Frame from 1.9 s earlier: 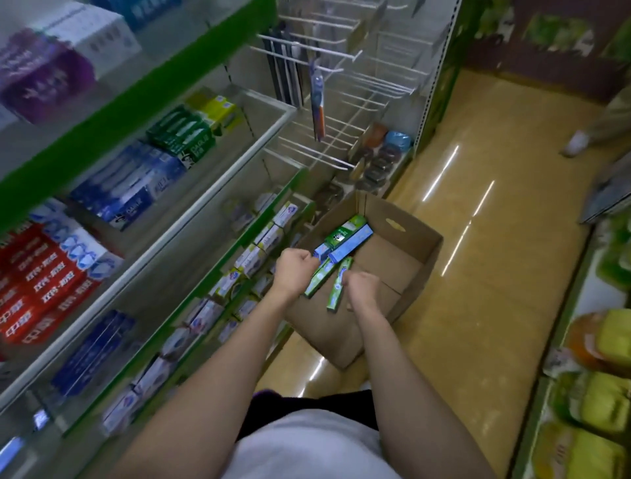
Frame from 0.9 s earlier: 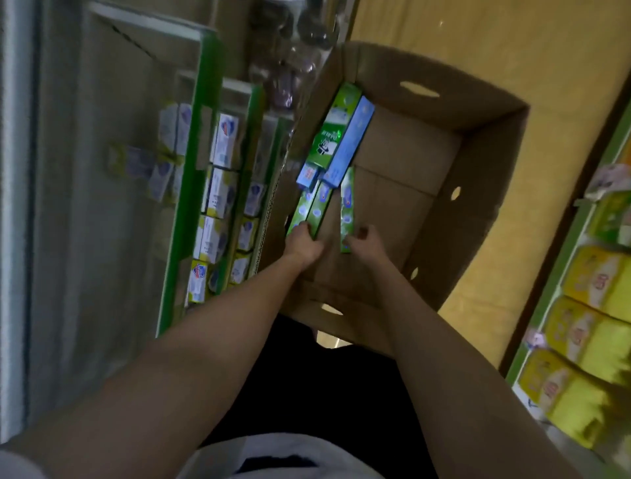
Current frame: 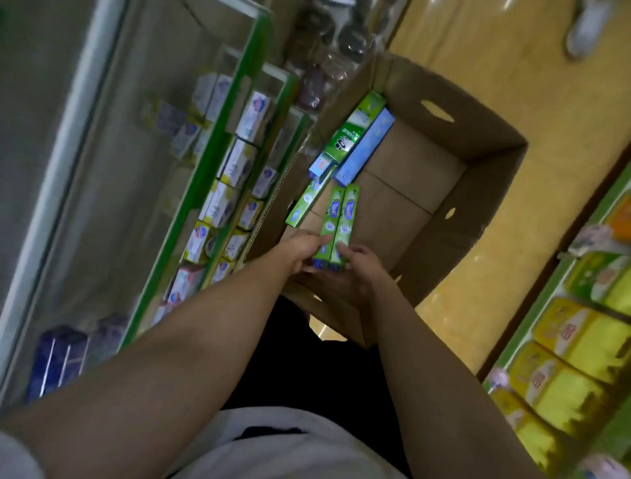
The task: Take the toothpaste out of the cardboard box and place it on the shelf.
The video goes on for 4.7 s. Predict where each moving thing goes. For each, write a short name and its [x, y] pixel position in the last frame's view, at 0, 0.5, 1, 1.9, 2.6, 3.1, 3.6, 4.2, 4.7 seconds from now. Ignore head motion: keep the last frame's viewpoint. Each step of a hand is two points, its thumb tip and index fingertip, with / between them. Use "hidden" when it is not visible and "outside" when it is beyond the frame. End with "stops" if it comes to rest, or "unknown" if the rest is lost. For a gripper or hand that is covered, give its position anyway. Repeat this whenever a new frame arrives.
green Crest toothpaste box: [330, 225] [249, 306] outside outside outside outside outside outside outside
green Crest toothpaste box: [345, 225] [267, 296] [119, 466] outside outside outside outside outside outside
left hand: [333, 236]/[332, 242] [274, 335]/[256, 331] outside outside outside outside outside outside outside
right hand: [335, 247]/[340, 250] [282, 336]/[285, 319] outside/[161, 455] outside outside outside outside outside outside

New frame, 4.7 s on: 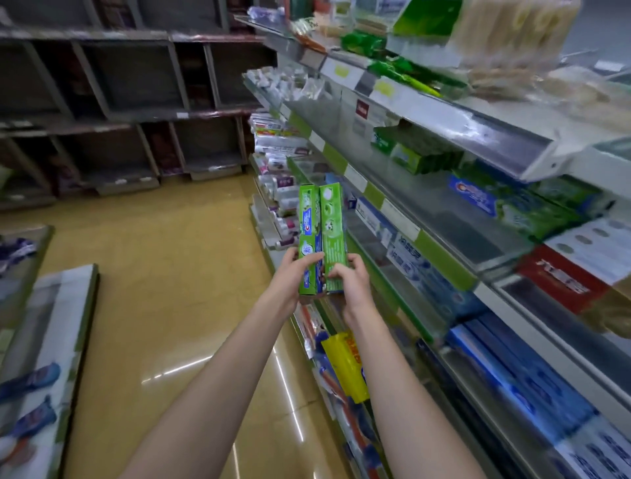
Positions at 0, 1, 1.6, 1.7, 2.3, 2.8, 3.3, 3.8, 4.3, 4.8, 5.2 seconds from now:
green Crest toothpaste box: [309, 239] [226, 86] [287, 104] [298, 108] [301, 99] [282, 94] stops
green Crest toothpaste box: [333, 235] [348, 135] [376, 134] [381, 135] [391, 144] [389, 148] [395, 149] [391, 149] [390, 151] [386, 140] [378, 131]
left hand: [325, 259]/[315, 256] [328, 156]/[322, 156] [350, 144]/[362, 134] [351, 139]/[366, 134] [376, 126]/[376, 132] [371, 132]/[366, 136] [373, 135]/[372, 141] [368, 134]/[368, 132] [372, 132]/[373, 135] [366, 133]/[368, 131] [367, 121]/[372, 133]
right hand: [329, 280]/[333, 263] [343, 148]/[349, 154] [387, 137]/[406, 133] [395, 140]/[409, 136] [408, 141]/[428, 149] [405, 145]/[434, 158] [406, 166]/[431, 144] [412, 165]/[425, 150] [414, 160]/[427, 156] [405, 148]/[418, 143] [405, 155]/[408, 151]

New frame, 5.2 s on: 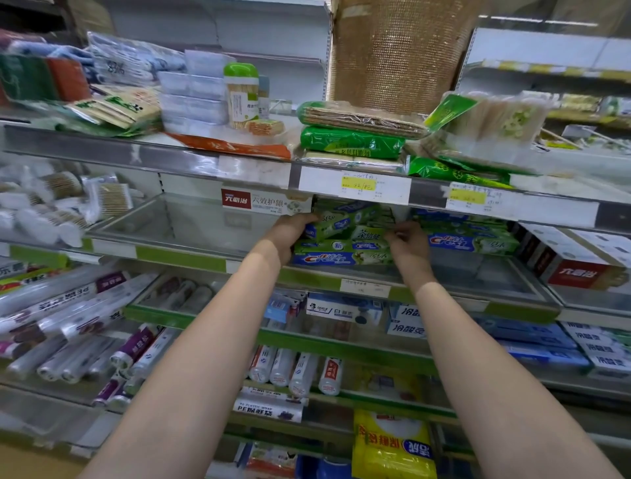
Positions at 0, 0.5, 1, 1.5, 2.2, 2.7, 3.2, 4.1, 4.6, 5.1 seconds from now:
green Crest toothpaste box: [343, 258] [343, 258] [343, 258] [343, 258] [352, 245] [357, 242] [349, 251] [378, 257] [460, 261] [464, 258]
green Crest toothpaste box: [340, 222] [353, 224] [365, 217] [366, 224] [365, 223] [356, 218] [349, 235] [367, 240] [444, 248] [455, 247]
left hand: [326, 217]/[318, 225] [353, 220]/[338, 216] [363, 224]/[358, 233] [350, 255]/[342, 231] [330, 242]/[311, 228] [336, 236]/[307, 219] [300, 231]/[305, 223] [345, 233]/[332, 240] [439, 255]/[422, 242] [448, 253]/[427, 237]
right hand: [385, 235]/[389, 230] [372, 233]/[368, 229] [365, 225]/[374, 221] [388, 226]/[387, 224] [374, 230]/[386, 223] [378, 237]/[384, 217] [392, 251]/[393, 235] [402, 246]/[429, 235] [494, 260]/[513, 253] [496, 260]/[526, 257]

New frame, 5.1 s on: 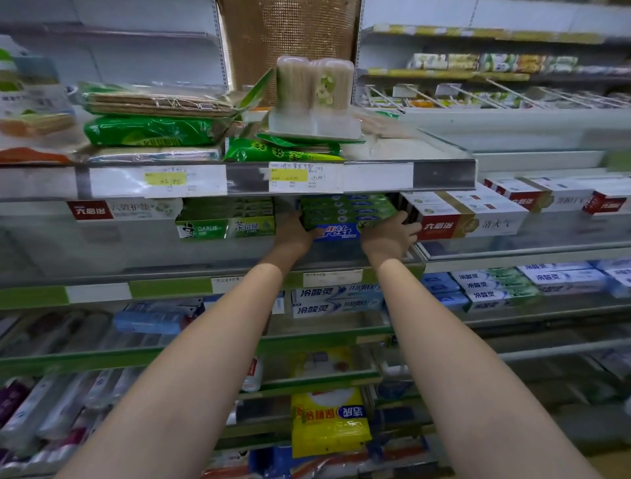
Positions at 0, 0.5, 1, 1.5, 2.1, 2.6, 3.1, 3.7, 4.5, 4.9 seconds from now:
left hand: [325, 230]/[308, 217] [323, 234]/[304, 218] [323, 232]/[311, 213] [330, 233]/[325, 239] [481, 293]/[478, 314] [573, 357]/[577, 374] outside outside outside outside
right hand: [371, 227]/[397, 219] [370, 223]/[394, 221] [382, 229]/[383, 233] [386, 230]/[393, 228] [487, 310]/[486, 311] [588, 368]/[607, 384] outside outside outside outside

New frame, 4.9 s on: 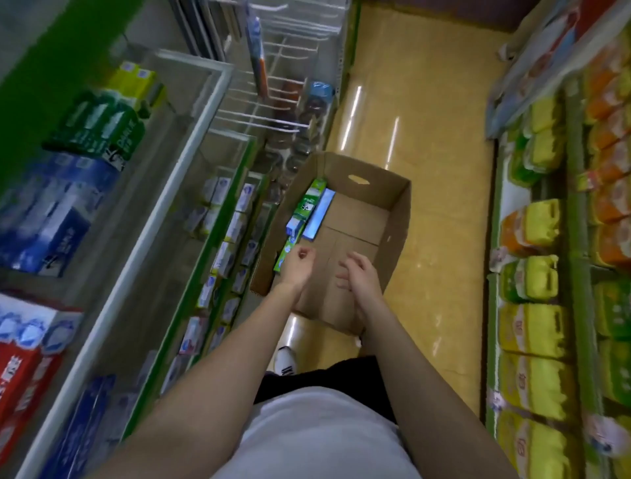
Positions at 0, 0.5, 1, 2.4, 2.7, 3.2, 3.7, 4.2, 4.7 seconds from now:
blue Crest toothpaste box: [295, 225] [295, 225] [296, 223] [289, 251] [268, 296] [193, 435] outside outside outside
blue Crest toothpaste box: [318, 213] [318, 213] [318, 213] [309, 238] [283, 267] [205, 403] outside outside outside
left hand: [312, 252]/[313, 256] [314, 225]/[302, 223] [304, 235]/[289, 222] [313, 275]/[311, 272] [307, 331]/[293, 335] [275, 447]/[247, 429] outside outside outside
right hand: [343, 261]/[345, 254] [343, 220]/[342, 222] [315, 237]/[313, 232] [325, 267]/[324, 263] [308, 310]/[303, 302] [263, 428]/[252, 410] outside outside outside

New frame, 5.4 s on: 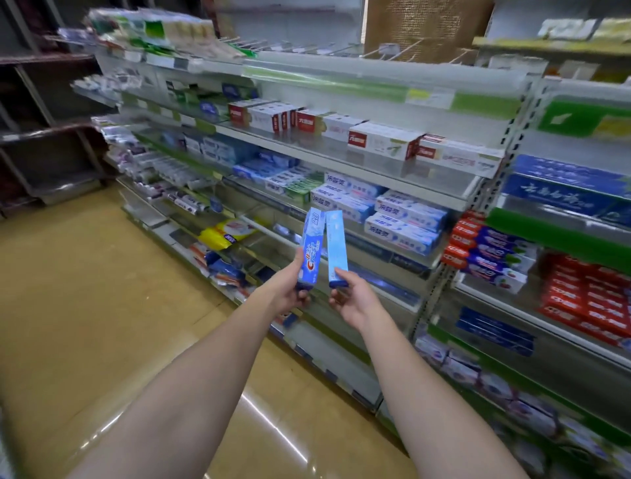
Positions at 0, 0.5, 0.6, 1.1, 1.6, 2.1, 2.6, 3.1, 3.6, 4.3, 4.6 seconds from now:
blue Crest toothpaste box: [312, 248] [254, 213] [244, 206] [207, 178] [204, 169] [226, 157] [240, 168] [244, 170] [242, 169] [244, 164] [251, 169]
blue Crest toothpaste box: [336, 248] [272, 213] [261, 207] [241, 183] [239, 177] [256, 165] [266, 164] [262, 163] [260, 165] [257, 158] [257, 158]
left hand: [303, 245]/[317, 271] [254, 220]/[263, 232] [248, 213]/[254, 227] [211, 194]/[198, 193] [193, 167]/[193, 172] [212, 151]/[213, 157] [229, 160]/[229, 160] [234, 158]/[235, 162] [231, 155]/[232, 157] [226, 161]/[233, 152] [236, 160]/[242, 157]
right hand: [331, 273]/[332, 272] [267, 231]/[267, 233] [257, 225]/[258, 225] [242, 198]/[246, 195] [238, 175]/[241, 181] [257, 161]/[258, 166] [266, 168]/[281, 165] [268, 166]/[278, 169] [270, 167]/[282, 167] [270, 164]/[271, 168] [273, 167]/[277, 171]

